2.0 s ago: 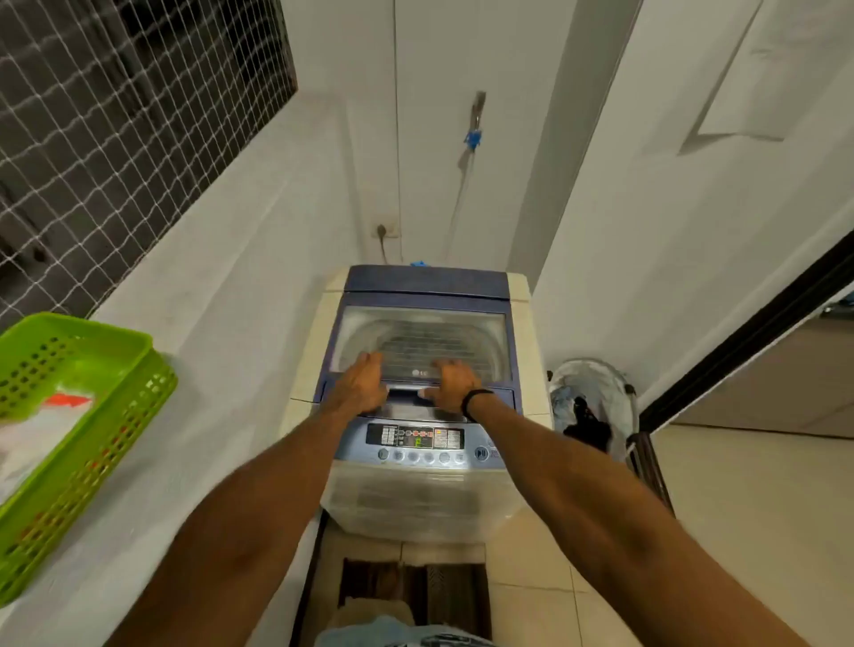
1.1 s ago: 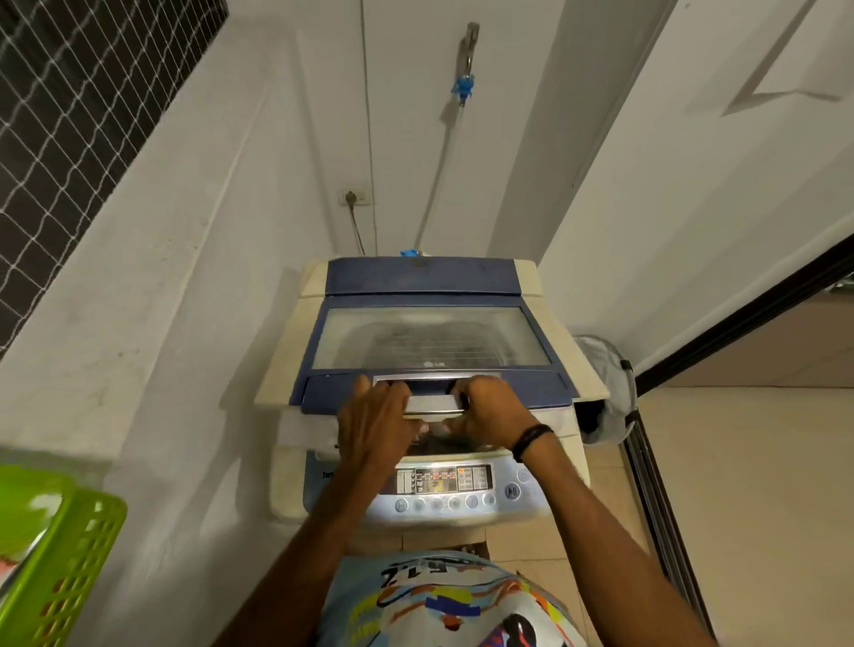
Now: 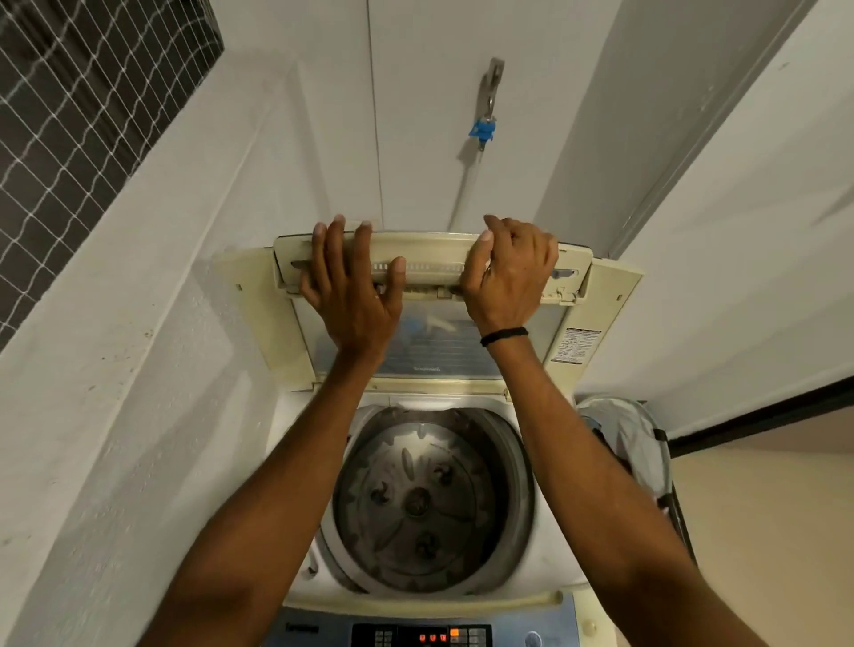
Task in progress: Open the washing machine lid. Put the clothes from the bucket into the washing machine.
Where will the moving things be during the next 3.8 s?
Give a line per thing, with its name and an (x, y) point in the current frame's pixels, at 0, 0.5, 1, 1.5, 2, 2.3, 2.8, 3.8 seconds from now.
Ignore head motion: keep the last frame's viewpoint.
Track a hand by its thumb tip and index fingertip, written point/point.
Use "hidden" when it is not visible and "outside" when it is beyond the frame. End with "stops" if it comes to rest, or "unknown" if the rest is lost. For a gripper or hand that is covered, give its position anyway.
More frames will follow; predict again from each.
light blue denim garment: (584, 452) (584, 452) (584, 452) (584, 452) (584, 452) (584, 452) (569, 448) (712, 384)
left hand: (392, 257)/(360, 227) (387, 344)/(339, 296) (447, 452)/(428, 412) (635, 633)/(632, 613) (695, 585)/(691, 583) (644, 490)/(633, 485) (583, 471)/(570, 462) (818, 382)/(785, 365)
right hand: (491, 234)/(490, 224) (467, 362)/(501, 317) (517, 463)/(523, 423) (661, 636)/(647, 641) (705, 593)/(711, 608) (669, 511)/(669, 523) (629, 498)/(626, 506) (792, 389)/(770, 377)

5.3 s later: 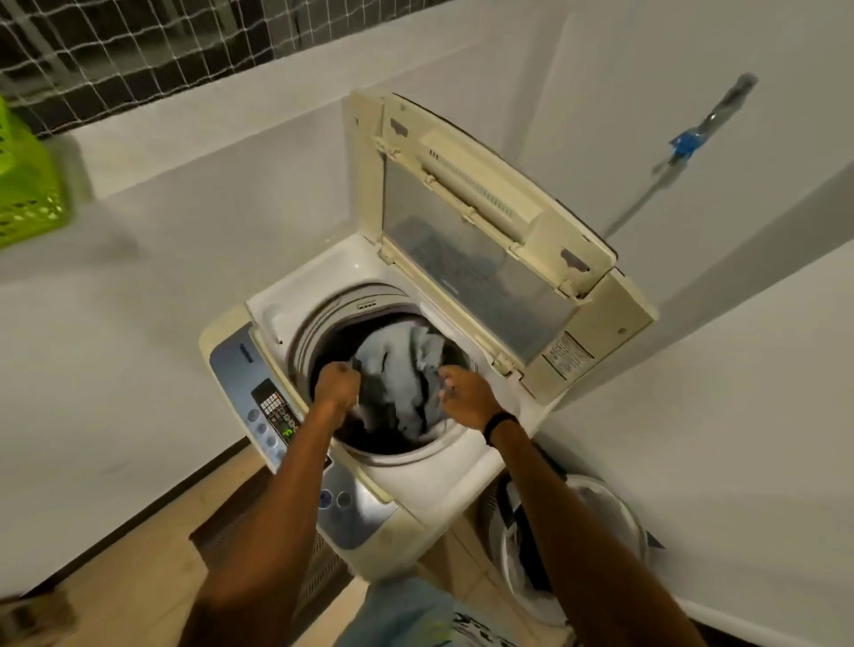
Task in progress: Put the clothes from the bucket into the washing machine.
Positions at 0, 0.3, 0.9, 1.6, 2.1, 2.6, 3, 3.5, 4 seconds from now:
light blue denim garment: (398, 374) (399, 399) stops
black trousers: (531, 550) (531, 550) (531, 550) (571, 536) (688, 518) (686, 487) (690, 394) (571, 113) (456, 219)
left hand: (361, 382)/(363, 385) (476, 412)/(478, 421) (572, 548)/(569, 549) (555, 572)/(536, 540) (727, 621)/(635, 536) (766, 502)/(758, 486) (758, 511)/(673, 392) (456, 303)/(424, 269) (375, 294)/(380, 282)
right hand: (446, 396)/(442, 381) (524, 448)/(517, 441) (589, 566)/(592, 577) (594, 540)/(602, 549) outside (771, 577)/(770, 498) (809, 442)/(811, 412) (713, 115)/(717, 44) (489, 217)/(502, 170)

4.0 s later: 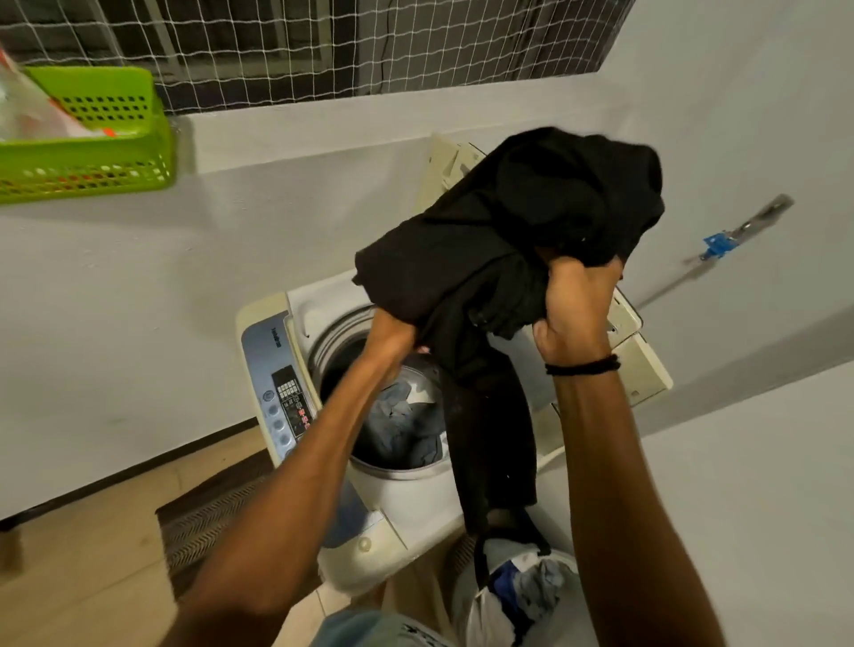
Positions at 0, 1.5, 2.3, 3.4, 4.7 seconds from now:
black trousers: (500, 260) (366, 395) stops
small white garment: (486, 618) (486, 618) (503, 616) outside (410, 431)
left hand: (413, 308)/(420, 299) (546, 585)/(540, 582) (505, 588)/(509, 582) (614, 644)/outside (399, 407)/(367, 384)
right hand: (537, 261)/(557, 225) (587, 608)/(587, 609) (533, 551)/(527, 552) outside (447, 432)/(441, 442)

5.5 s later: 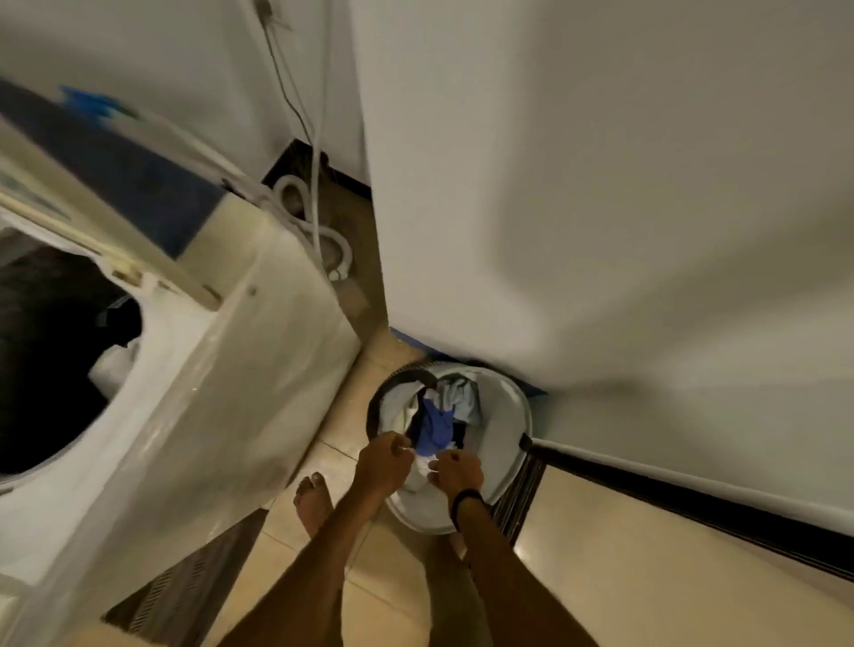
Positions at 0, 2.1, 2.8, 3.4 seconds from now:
bundle of blue and grey clothes: (439, 418) outside (97, 360) (97, 360)
left hand: (409, 453)/(409, 450) outside outside (386, 463)/(382, 452)
right hand: (439, 459)/(433, 462) outside (15, 365)/outside (411, 462)/(405, 463)

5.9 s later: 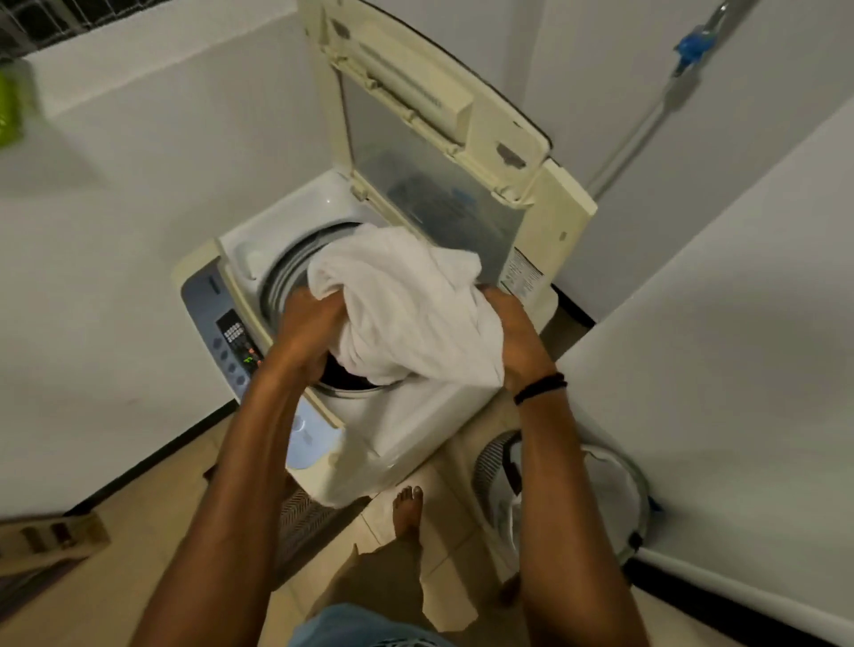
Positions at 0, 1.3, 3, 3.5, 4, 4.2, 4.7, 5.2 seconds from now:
white cloth: (407, 307) hidden hidden (381, 311) (381, 311) (381, 311) hidden hidden
off-white shirt: hidden (573, 481) (580, 505) (572, 453) (393, 325) (369, 315) (350, 320) (391, 313)
left hand: (345, 270)/(342, 268) (557, 506)/(555, 497) (598, 476)/(590, 471) (581, 424)/(587, 412) (315, 254)/(333, 252) (299, 265)/(325, 257) (255, 233)/(288, 262) (323, 270)/(333, 261)
right hand: (449, 300)/(447, 296) (576, 508)/(570, 511) (627, 504)/(614, 494) unknown

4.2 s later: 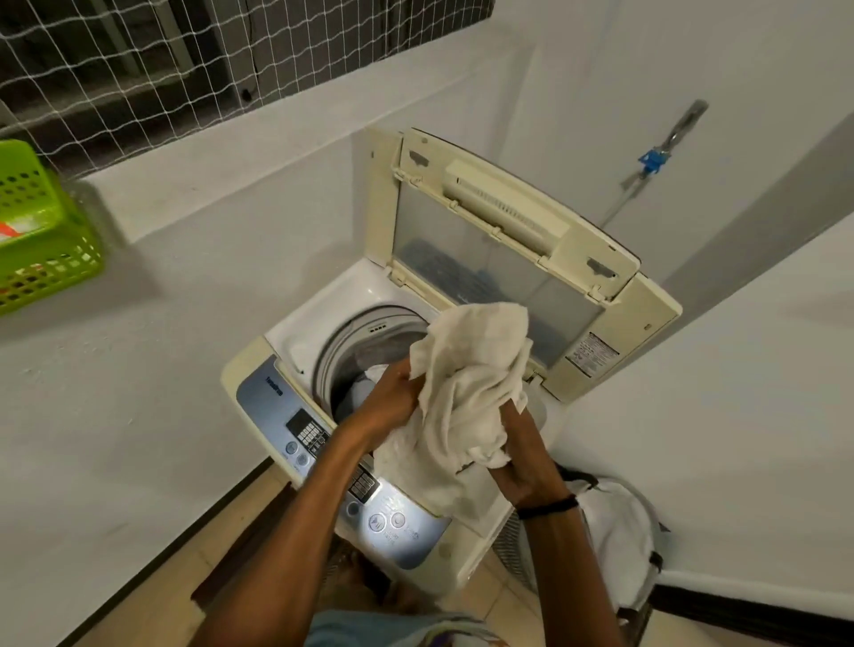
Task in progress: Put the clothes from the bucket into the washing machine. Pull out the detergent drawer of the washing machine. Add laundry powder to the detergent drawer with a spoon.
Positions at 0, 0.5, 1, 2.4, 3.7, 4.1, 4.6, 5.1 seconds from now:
off-white shirt: (456, 400) (427, 405) (427, 386) (388, 396) stops
white detergent drawer: (455, 335) (455, 335) (455, 335) (452, 334) (429, 330) stops
metal spoon: hidden hidden hidden hidden outside outside (21, 269) outside
white and orange laundry powder packet: (19, 227) (19, 227) (19, 227) (19, 227) (19, 227) (19, 227) outside outside
left hand: (434, 372)/(447, 359) (377, 343)/(394, 363) (387, 358)/(387, 347) (446, 319)/(447, 327) (264, 228)/(255, 216) outside outside outside
right hand: (491, 396)/(477, 382) (443, 386)/(471, 371) (396, 388)/(412, 389) (464, 336)/(465, 348) (308, 252)/(303, 243) outside (36, 260)/(42, 237) outside

